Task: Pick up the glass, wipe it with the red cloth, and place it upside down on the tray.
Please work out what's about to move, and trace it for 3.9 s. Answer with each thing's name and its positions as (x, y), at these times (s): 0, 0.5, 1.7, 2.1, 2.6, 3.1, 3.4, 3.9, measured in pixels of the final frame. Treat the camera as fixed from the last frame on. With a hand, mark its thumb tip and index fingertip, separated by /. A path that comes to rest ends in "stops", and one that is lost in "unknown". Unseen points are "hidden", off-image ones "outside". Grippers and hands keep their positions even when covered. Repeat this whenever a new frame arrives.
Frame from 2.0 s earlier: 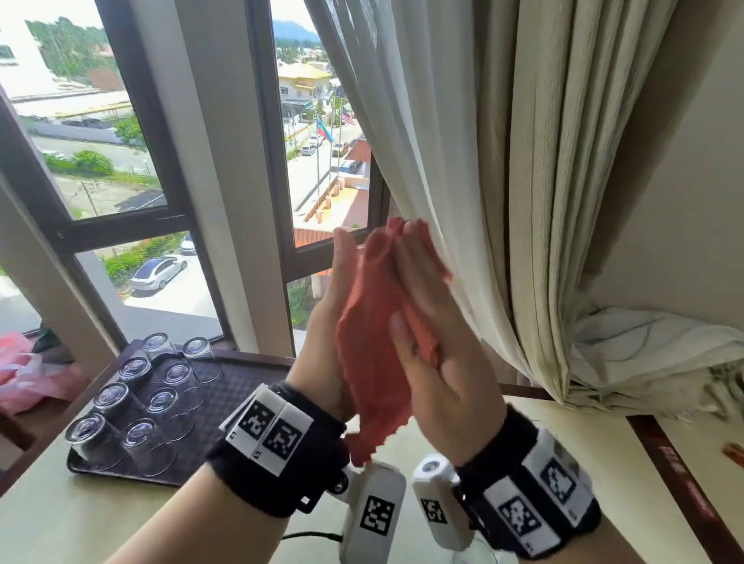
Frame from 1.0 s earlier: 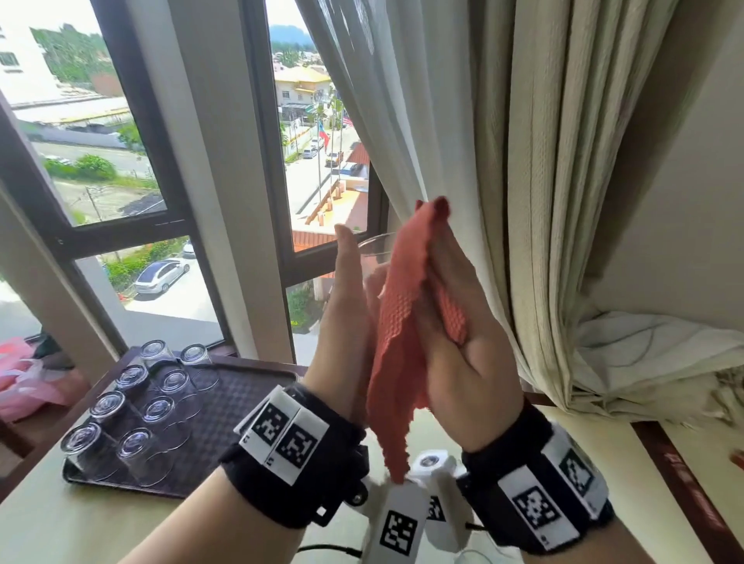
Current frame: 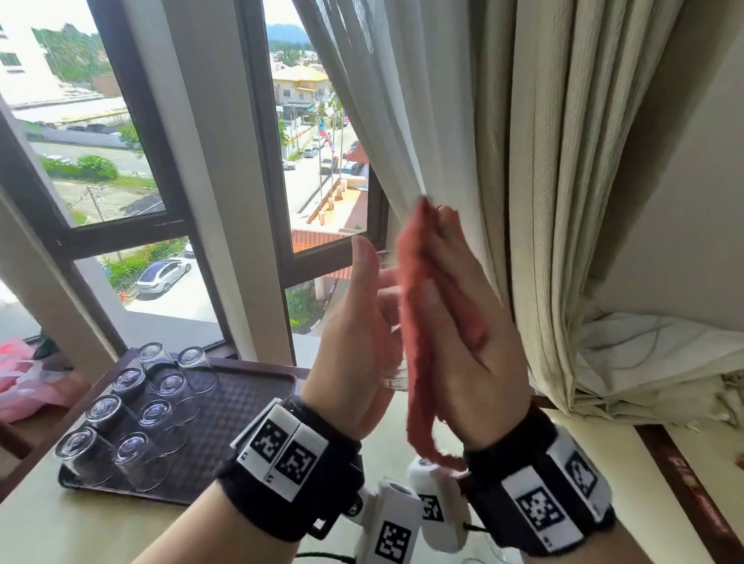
red cloth: (421, 326) (413, 314) (395, 357) (395, 333) (391, 319) (384, 312) (411, 343) (412, 339)
clear drinking glass: (384, 326) (382, 302) (374, 290) (375, 288) (372, 294) (368, 301) (383, 313) (384, 313)
left hand: (361, 246)/(431, 270) (351, 237)/(411, 261) (333, 223)/(387, 264) (345, 223)/(402, 263) (340, 225)/(417, 268) (332, 236)/(402, 267) (341, 238)/(390, 278) (339, 236)/(395, 278)
right hand: (420, 285)/(424, 229) (422, 287)/(430, 232) (404, 348)/(409, 344) (406, 330)/(411, 324) (407, 304)/(408, 294) (396, 297)/(399, 287) (419, 301)/(416, 301) (419, 295)/(417, 291)

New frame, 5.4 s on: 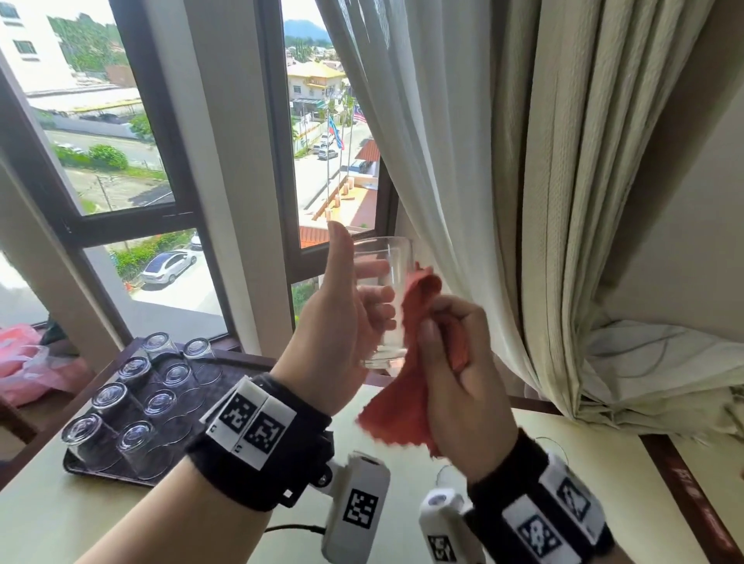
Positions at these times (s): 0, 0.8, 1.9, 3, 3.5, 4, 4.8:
red cloth: (413, 361) (408, 321) (460, 356) (456, 364) (402, 343) (401, 330) (301, 299)
clear drinking glass: (381, 300) (385, 299) (403, 304) (403, 308) (354, 293) (351, 302) (299, 253)
left hand: (341, 227)/(391, 270) (360, 234)/(439, 267) (458, 336)/(391, 270) (423, 301)/(380, 279) (359, 290)/(340, 269) (369, 315)/(351, 289) (280, 231)/(355, 264)
right hand: (427, 326)/(421, 313) (426, 306)/(426, 271) (496, 276)/(445, 282) (459, 283)/(418, 295) (413, 259)/(385, 278) (432, 257)/(409, 259) (288, 328)/(302, 244)

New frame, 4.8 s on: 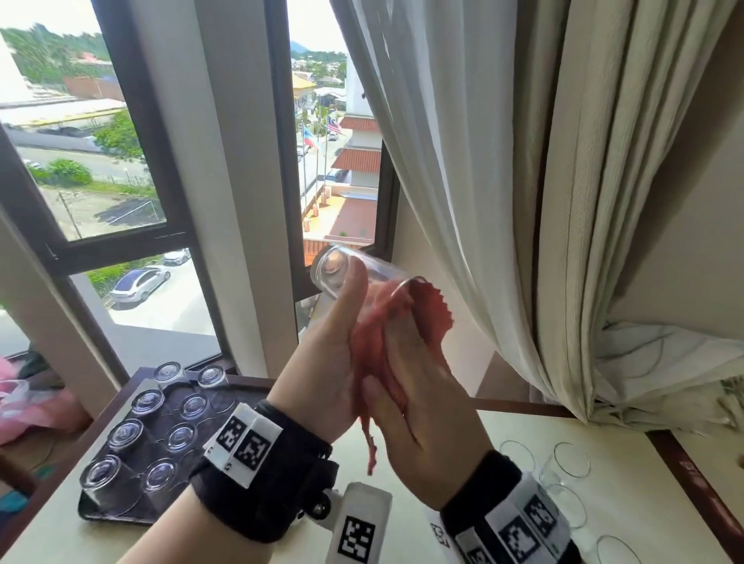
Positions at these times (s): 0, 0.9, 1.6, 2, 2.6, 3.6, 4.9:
red cloth: (384, 337) (392, 359) (381, 345) (388, 355) (399, 347) (385, 374) (387, 339)
clear drinking glass: (366, 288) (397, 304) (385, 311) (384, 301) (391, 294) (387, 314) (390, 333)
left hand: (354, 270)/(415, 296) (412, 310)/(409, 321) (400, 320)/(400, 326) (399, 305)/(412, 309) (410, 295)/(415, 305) (357, 289)/(382, 308) (384, 304)/(379, 314)
right hand: (373, 367)/(381, 284) (394, 393)/(367, 320) (381, 375)/(358, 326) (371, 395)/(350, 287) (383, 379)/(351, 290) (369, 336)/(369, 324) (401, 395)/(353, 348)

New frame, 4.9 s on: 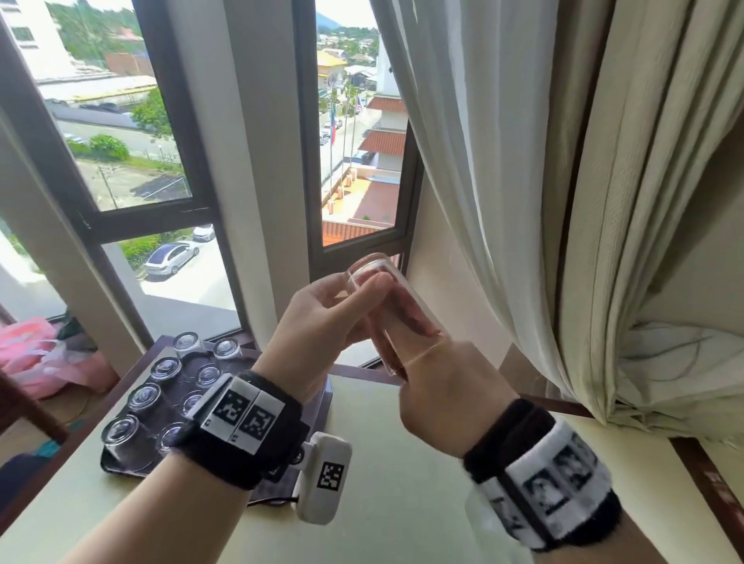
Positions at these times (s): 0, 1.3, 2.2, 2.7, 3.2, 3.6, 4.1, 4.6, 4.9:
red cloth: (393, 320) (304, 368) (328, 422) (341, 444) (354, 456) (365, 457) (525, 466) outside outside
clear drinking glass: (395, 314) (259, 334) (257, 360) (268, 365) (271, 363) (271, 359) (271, 367) stops
left hand: (390, 283)/(386, 293) (240, 306)/(235, 315) (271, 358)/(248, 340) (276, 369)/(260, 349) (279, 366)/(262, 347) (290, 360)/(256, 335) (451, 467)/(443, 442) outside/(535, 558) outside/(529, 551)
right hand: (403, 378)/(358, 328) (279, 385)/(280, 382) (313, 424)/(314, 410) (325, 442)/(325, 437) (337, 451)/(342, 447) (347, 446)/(354, 449) (501, 436)/(510, 442) (585, 538)/(591, 538) (573, 538)/(580, 538)

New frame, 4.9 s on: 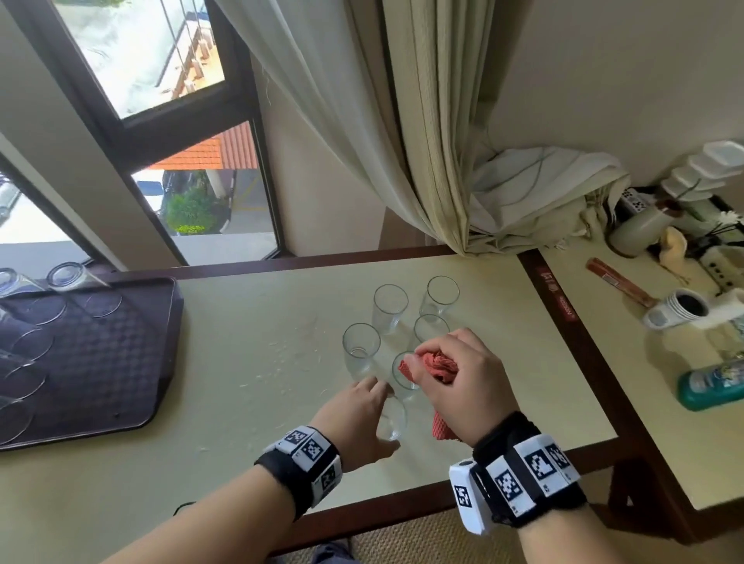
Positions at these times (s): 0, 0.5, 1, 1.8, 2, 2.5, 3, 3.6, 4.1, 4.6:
red cloth: (436, 372) (343, 284) (272, 221) (201, 207) (222, 270) (236, 245) (228, 203) (186, 137) (162, 113) (183, 81)
clear drinking glass: (388, 420) (315, 299) (234, 198) (179, 211) (169, 197) (157, 181) (145, 178) (154, 194) (99, 166) (148, 163)
left hand: (403, 433)/(393, 380) (325, 307)/(305, 262) (202, 193)/(201, 156) outside/(238, 140) outside/(194, 127) outside/(176, 99) outside/(158, 97) outside/(191, 89) outside/(147, 34) outside/(197, 92)
right hand: (409, 360)/(418, 358) (330, 270)/(336, 219) (280, 254)/(262, 178) (194, 239)/(167, 112) (235, 303)/(199, 203) (225, 270)/(182, 172) (196, 211)/(158, 146) (154, 139)/(111, 21) (105, 113)/(80, 21) (141, 73)/outside

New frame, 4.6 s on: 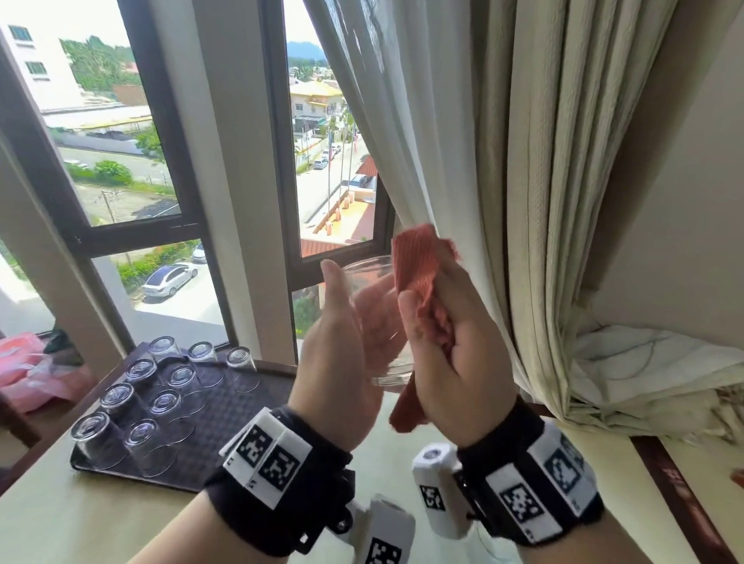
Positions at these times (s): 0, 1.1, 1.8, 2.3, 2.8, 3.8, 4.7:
red cloth: (421, 297) (405, 284) (412, 340) (420, 344) (419, 349) (412, 337) (430, 289)
clear drinking glass: (379, 321) (379, 302) (385, 306) (392, 301) (393, 299) (380, 298) (391, 305)
left hand: (332, 260)/(404, 285) (350, 238)/(412, 271) (360, 246)/(418, 290) (369, 244)/(414, 273) (367, 242)/(404, 269) (340, 246)/(403, 268) (358, 249)/(438, 274)
right hand: (409, 295)/(406, 256) (399, 296)/(400, 244) (408, 353)/(409, 297) (416, 360)/(408, 307) (414, 368)/(413, 310) (403, 351)/(398, 300) (417, 299)/(431, 229)

